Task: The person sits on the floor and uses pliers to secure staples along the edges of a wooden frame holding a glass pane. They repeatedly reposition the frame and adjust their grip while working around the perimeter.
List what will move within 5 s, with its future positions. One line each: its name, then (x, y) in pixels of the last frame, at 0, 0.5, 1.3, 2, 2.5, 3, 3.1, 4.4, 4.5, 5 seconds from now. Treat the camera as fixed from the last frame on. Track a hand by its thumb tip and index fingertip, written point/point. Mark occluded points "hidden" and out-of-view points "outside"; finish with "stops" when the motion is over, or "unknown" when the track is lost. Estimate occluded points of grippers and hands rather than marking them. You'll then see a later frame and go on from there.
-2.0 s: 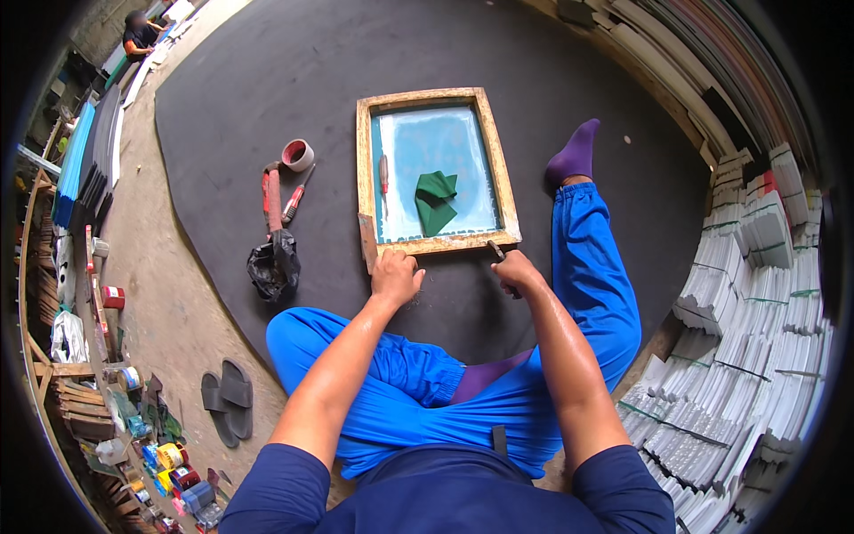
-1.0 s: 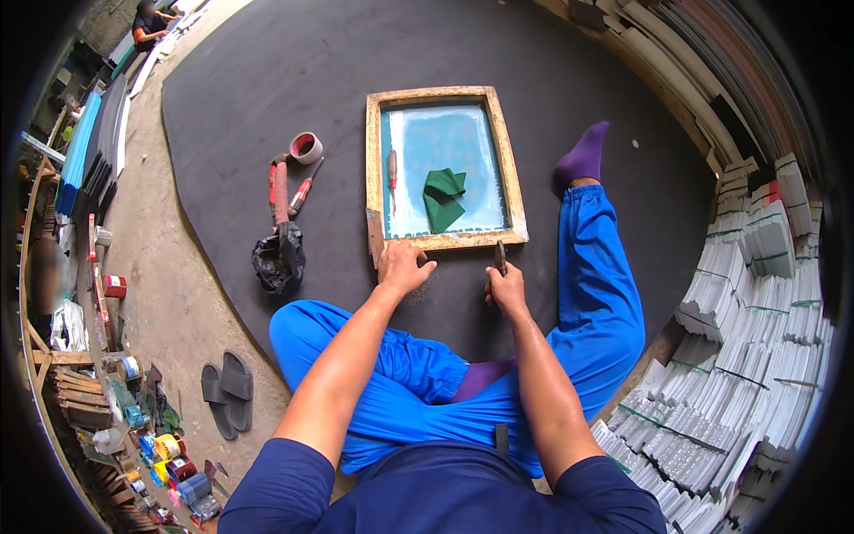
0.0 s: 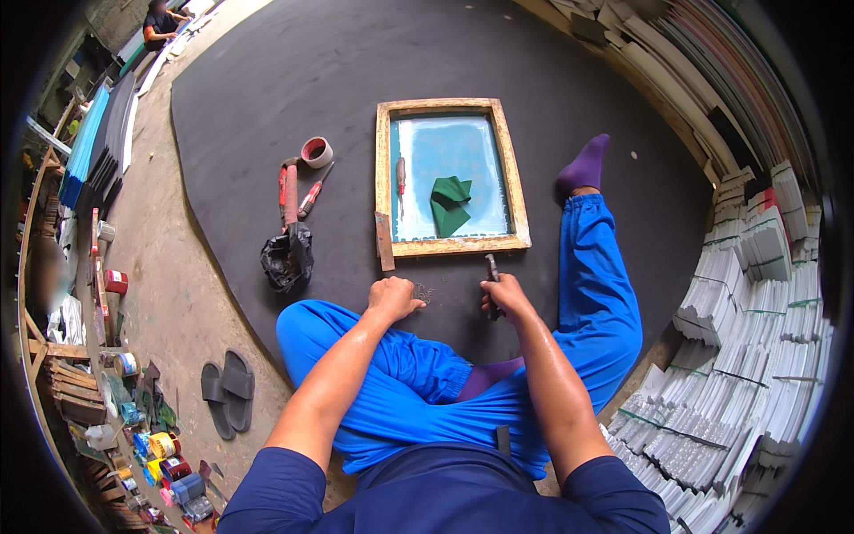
dark metal pliers: (492, 279) (510, 268) (502, 267) (442, 303) (461, 304) (508, 265) (507, 265) (521, 254) (518, 260) (509, 262)
left hand: (421, 303)/(407, 297) (431, 282)/(424, 269) (433, 279)/(425, 269) (426, 296)/(429, 281) (417, 305)/(411, 299) (427, 288)/(420, 280) (428, 286)/(421, 278) (426, 279)/(419, 273) stops
right hand: (482, 283)/(484, 287) (498, 270)/(502, 279) (498, 273)/(501, 273) (445, 315)/(443, 308) (451, 310)/(453, 310) (499, 265)/(500, 266) (499, 265)/(501, 267) (512, 261)/(520, 265) (508, 266)/(515, 272) (503, 265)/(506, 271)

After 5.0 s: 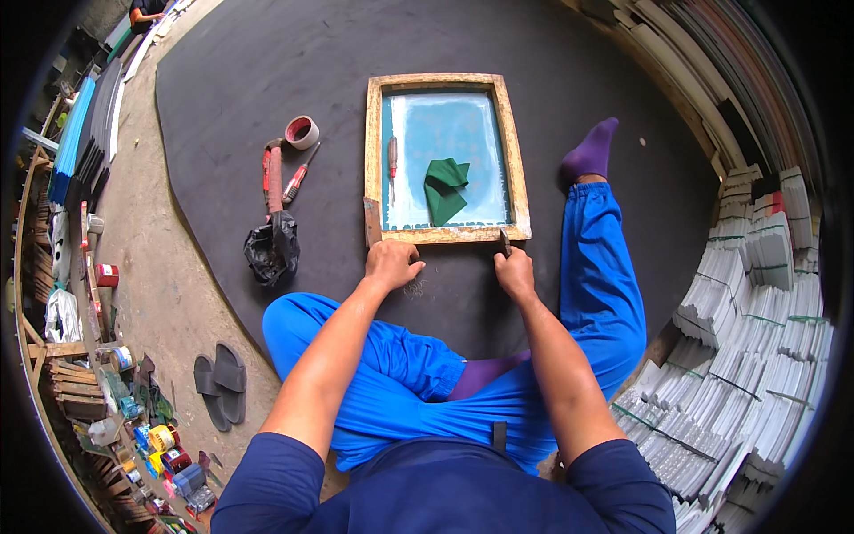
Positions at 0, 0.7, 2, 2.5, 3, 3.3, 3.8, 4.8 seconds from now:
dark metal pliers: (507, 250) (439, 291) (510, 247) (506, 245) (507, 244) (505, 247) (504, 254) (471, 277)
left hand: (422, 266)/(414, 260) (417, 279)/(418, 274) (420, 270)/(414, 264) (418, 271)/(410, 264) (417, 267)/(409, 260) (413, 259)/(409, 237) (410, 259)/(405, 234) (414, 288)/(407, 284)
right hand: (501, 253)/(504, 258) (439, 307)/(440, 300) (505, 255)/(510, 252) (512, 257)/(513, 253) (512, 255)/(515, 251) (504, 258)/(510, 255) (498, 262)/(503, 260) (462, 281)/(468, 291)

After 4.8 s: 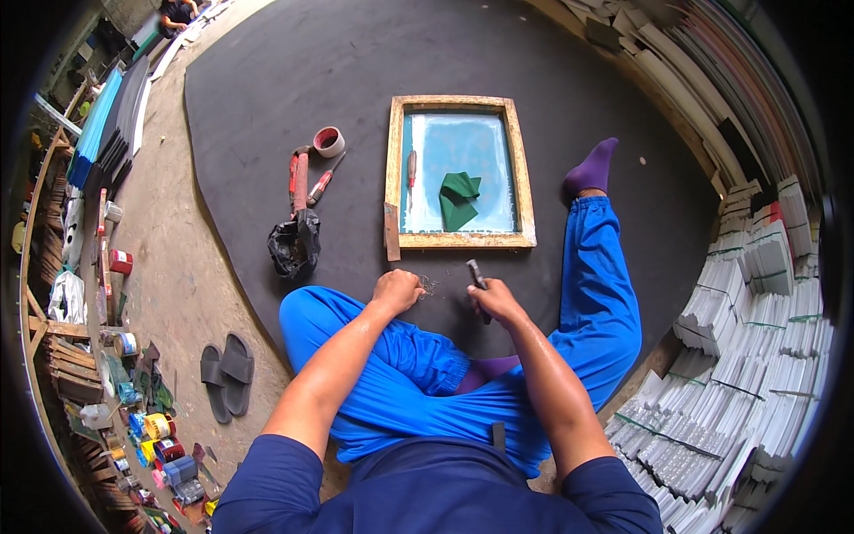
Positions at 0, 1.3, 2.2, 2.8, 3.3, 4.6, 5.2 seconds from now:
dark metal pliers: (479, 284) (501, 265) (505, 264) (509, 264) (504, 264) (450, 307) (481, 280)
left hand: (424, 292)/(418, 289) (430, 268)/(423, 259) (429, 263)/(421, 254) (433, 264)/(424, 258) (430, 265)/(420, 261) (420, 293)/(419, 287) (462, 231)/(466, 231)
right hand: (470, 287)/(475, 297) (490, 270)/(492, 280) (497, 272)/(499, 277) (499, 266)/(508, 276) (500, 270)/(506, 275) (444, 316)/(444, 315) (470, 285)/(465, 281)

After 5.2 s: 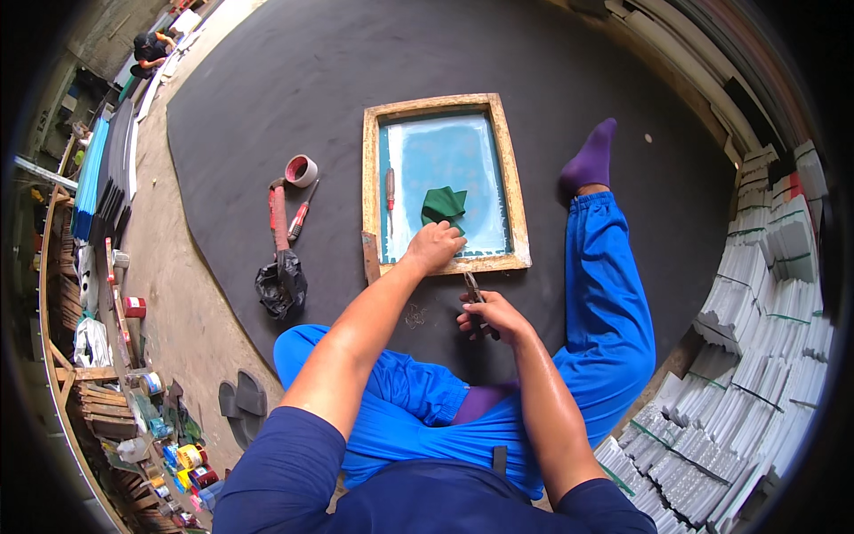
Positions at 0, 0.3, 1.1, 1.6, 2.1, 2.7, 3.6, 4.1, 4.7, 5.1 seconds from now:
dark metal pliers: (478, 299) (471, 299) (482, 296) (480, 295) (487, 290) (502, 288) (500, 285) (497, 288) (502, 275) (506, 281)
left hand: (454, 246)/(459, 245) (456, 247)/(454, 247) (457, 239)/(458, 234) (466, 245)/(464, 235) (460, 235)/(453, 230) (434, 305)/(425, 300) (427, 291)/(418, 276) stops
right hand: (465, 307)/(461, 300) (460, 305)/(456, 299) (471, 304)/(466, 295) (471, 303)/(466, 294) (477, 303)/(476, 298) (492, 297)/(493, 289) (496, 295)/(503, 293) (485, 291)/(486, 294) (501, 287)/(509, 282) (500, 286)/(507, 288)

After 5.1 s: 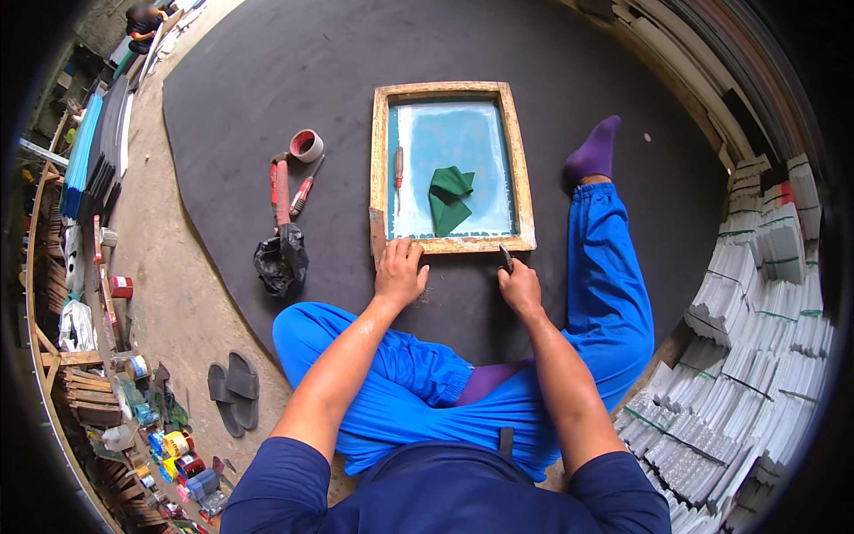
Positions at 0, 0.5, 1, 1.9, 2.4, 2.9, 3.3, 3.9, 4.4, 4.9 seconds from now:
dark metal pliers: (508, 264) (456, 292) (455, 312) (502, 269) (499, 264) (498, 262) (499, 261) (482, 279) (454, 299) (505, 267)
left hand: (426, 268)/(420, 251) (434, 285)/(433, 278) (425, 290)/(421, 287) (430, 278)/(420, 275) (432, 280)/(422, 277) (433, 273)/(423, 271) (434, 269)/(423, 265) (439, 268)/(432, 260) (433, 282)/(427, 280) (433, 289)/(420, 280)
right hand: (502, 270)/(509, 272) (456, 306)/(459, 298) (449, 318)/(448, 313) (493, 271)/(498, 283) (498, 278)/(500, 278) (496, 277)/(500, 273) (499, 276)/(502, 266) (474, 291)/(473, 288) (444, 307)/(445, 305) (493, 269)/(500, 272)

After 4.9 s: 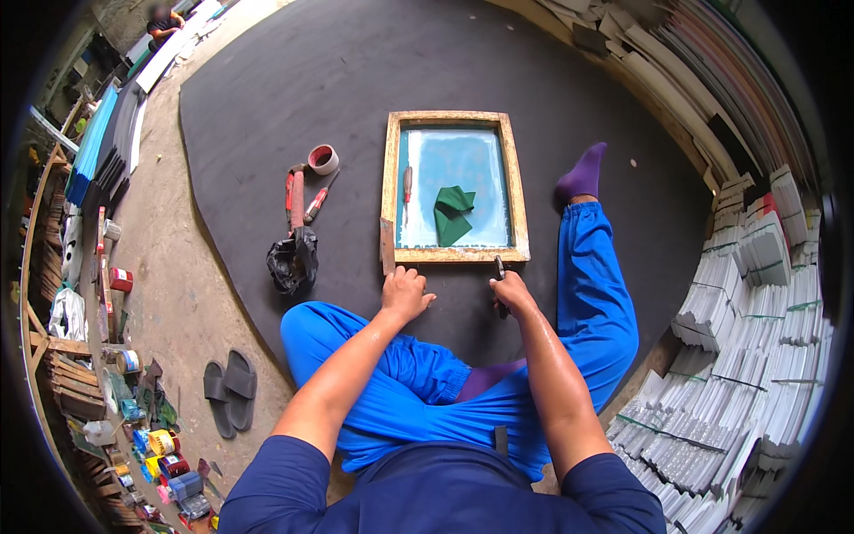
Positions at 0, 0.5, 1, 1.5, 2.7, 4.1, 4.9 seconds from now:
dark metal pliers: (500, 280) (498, 273) (497, 275) (453, 310) (496, 276) (456, 310) (498, 274)
left hand: (433, 298)/(421, 290) (444, 289)/(435, 278) (445, 288)/(436, 277) (437, 290)/(436, 286) (441, 287)/(432, 276) (430, 297)/(425, 296) (439, 294)/(432, 282)
right hand: (489, 281)/(495, 285) (499, 284)/(496, 288) (483, 279)/(485, 284) (445, 319)/(445, 319) (495, 283)/(495, 289) (451, 316)/(447, 309) (493, 279)/(494, 285)

